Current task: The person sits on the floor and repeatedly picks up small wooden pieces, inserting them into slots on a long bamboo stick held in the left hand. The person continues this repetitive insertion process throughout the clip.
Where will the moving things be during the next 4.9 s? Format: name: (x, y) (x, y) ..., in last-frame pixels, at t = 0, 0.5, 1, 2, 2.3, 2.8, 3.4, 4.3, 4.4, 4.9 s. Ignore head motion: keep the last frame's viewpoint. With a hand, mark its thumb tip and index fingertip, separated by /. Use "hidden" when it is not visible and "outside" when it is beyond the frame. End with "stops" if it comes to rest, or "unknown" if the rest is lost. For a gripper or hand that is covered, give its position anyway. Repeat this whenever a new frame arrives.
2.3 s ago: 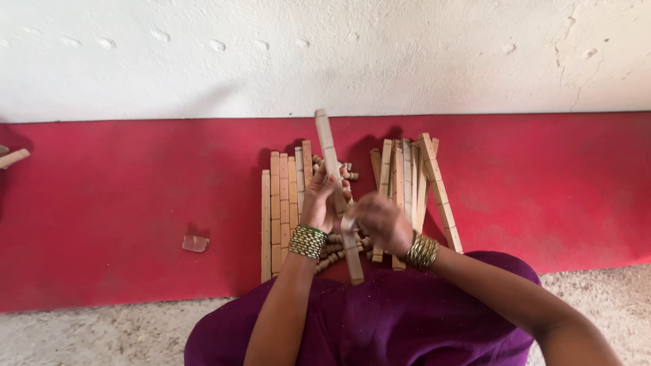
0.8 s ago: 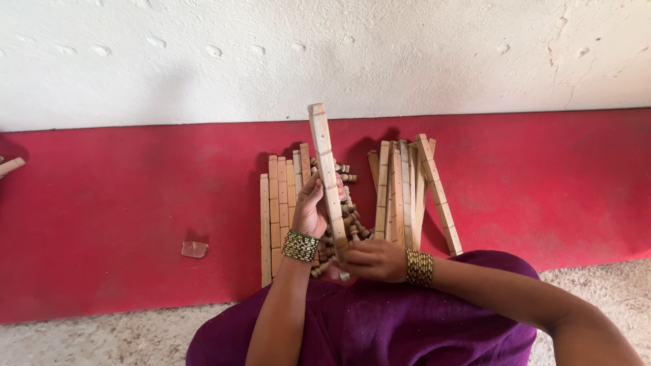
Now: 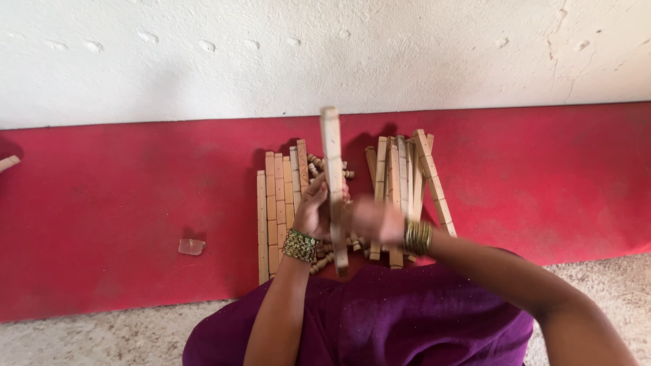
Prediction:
long grooved wooden stick: (336, 191) (328, 188) (340, 193) (330, 187) (331, 191) (342, 199) (338, 198) (328, 174) (330, 177) (328, 181)
small folded piece of sandpaper: (341, 217) (335, 254) (344, 181) (336, 213) (323, 153) (333, 138) (330, 144) (337, 215) (338, 221) (339, 214)
left hand: (327, 185)/(337, 172) (322, 183)/(329, 172) (332, 187)/(342, 174) (321, 177)/(330, 166) (320, 177)/(331, 165) (334, 181)/(348, 175) (325, 181)/(339, 175) (318, 165)/(330, 158) (319, 170)/(329, 164) (319, 172)/(333, 169)
right hand: (345, 211)/(341, 209) (335, 253)/(331, 253) (360, 172)/(364, 174) (342, 206)/(337, 210) (336, 156)/(329, 160) (344, 136)/(340, 135) (339, 143)/(337, 141) (339, 210)/(337, 211) (332, 214)/(329, 215) (347, 209)/(343, 208)

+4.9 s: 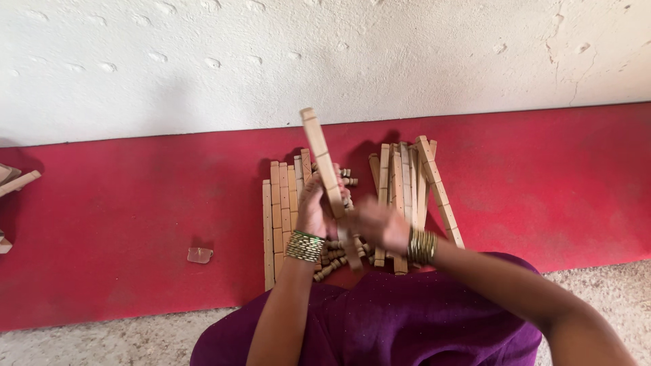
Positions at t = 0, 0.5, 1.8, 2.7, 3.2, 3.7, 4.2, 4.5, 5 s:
long grooved wooden stick: (332, 189) (354, 200) (352, 201) (338, 198) (327, 204) (334, 204) (331, 195) (324, 197) (333, 198)
small folded piece of sandpaper: (344, 222) (344, 155) (332, 135) (327, 166) (338, 190) (326, 172) (320, 152) (322, 231) (322, 162)
left hand: (322, 180)/(336, 177) (342, 191)/(354, 186) (338, 190)/(347, 184) (330, 188)/(334, 178) (315, 180)/(323, 173) (323, 182)/(328, 172) (321, 183)/(321, 172) (311, 181)/(316, 172) (322, 183)/(327, 176)
right hand: (351, 216)/(347, 215) (354, 161)/(357, 159) (336, 143)/(337, 141) (340, 165)/(333, 168) (353, 189)/(346, 184) (339, 164)/(331, 162) (329, 165)/(331, 155) (326, 223)/(317, 209) (340, 155)/(321, 155)

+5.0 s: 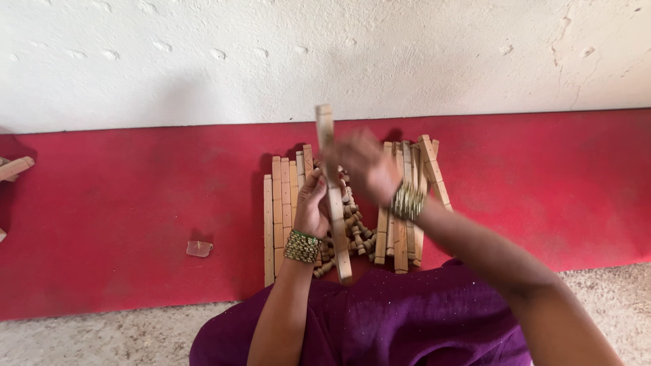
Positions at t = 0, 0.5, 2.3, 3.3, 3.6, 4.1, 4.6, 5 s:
long grooved wooden stick: (335, 194) (335, 198) (321, 190) (332, 195) (335, 200) (329, 196) (324, 194) (328, 225)
small folded piece of sandpaper: (325, 158) (328, 159) (333, 242) (334, 205) (328, 143) (325, 195) (335, 280) (340, 235)
right hand: (343, 151)/(325, 151) (325, 157)/(325, 155) (338, 231)/(332, 229) (332, 208)/(330, 208) (324, 147)/(325, 154) (327, 198)/(325, 198) (340, 276)/(330, 272) (346, 239)/(338, 238)

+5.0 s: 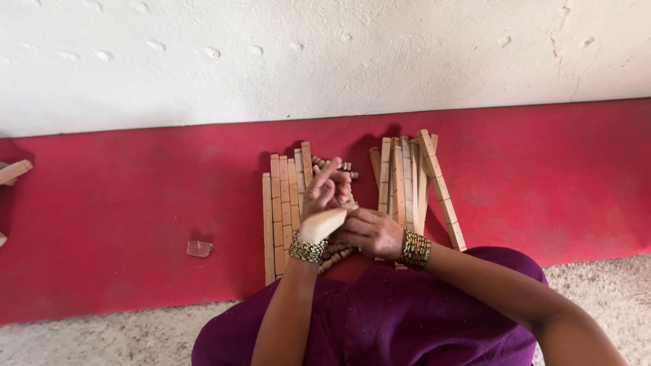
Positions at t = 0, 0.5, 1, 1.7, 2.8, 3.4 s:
long grooved wooden stick: (328, 223) (341, 183) (337, 183) (333, 180) (345, 186) (342, 187)
small folded piece of sandpaper: (340, 232) (339, 178) (337, 252) (339, 235) (343, 103) (331, 132)
left hand: (329, 186)/(336, 167) (333, 179)/(347, 178) (330, 180)/(345, 173) (328, 182)/(338, 173) (345, 186)/(352, 173) (334, 181)/(345, 170)
right hand: (346, 236)/(338, 235) (337, 180)/(338, 179) (341, 228)/(332, 232) (348, 223)/(337, 226) (355, 110)/(352, 109) (331, 135)/(329, 139)

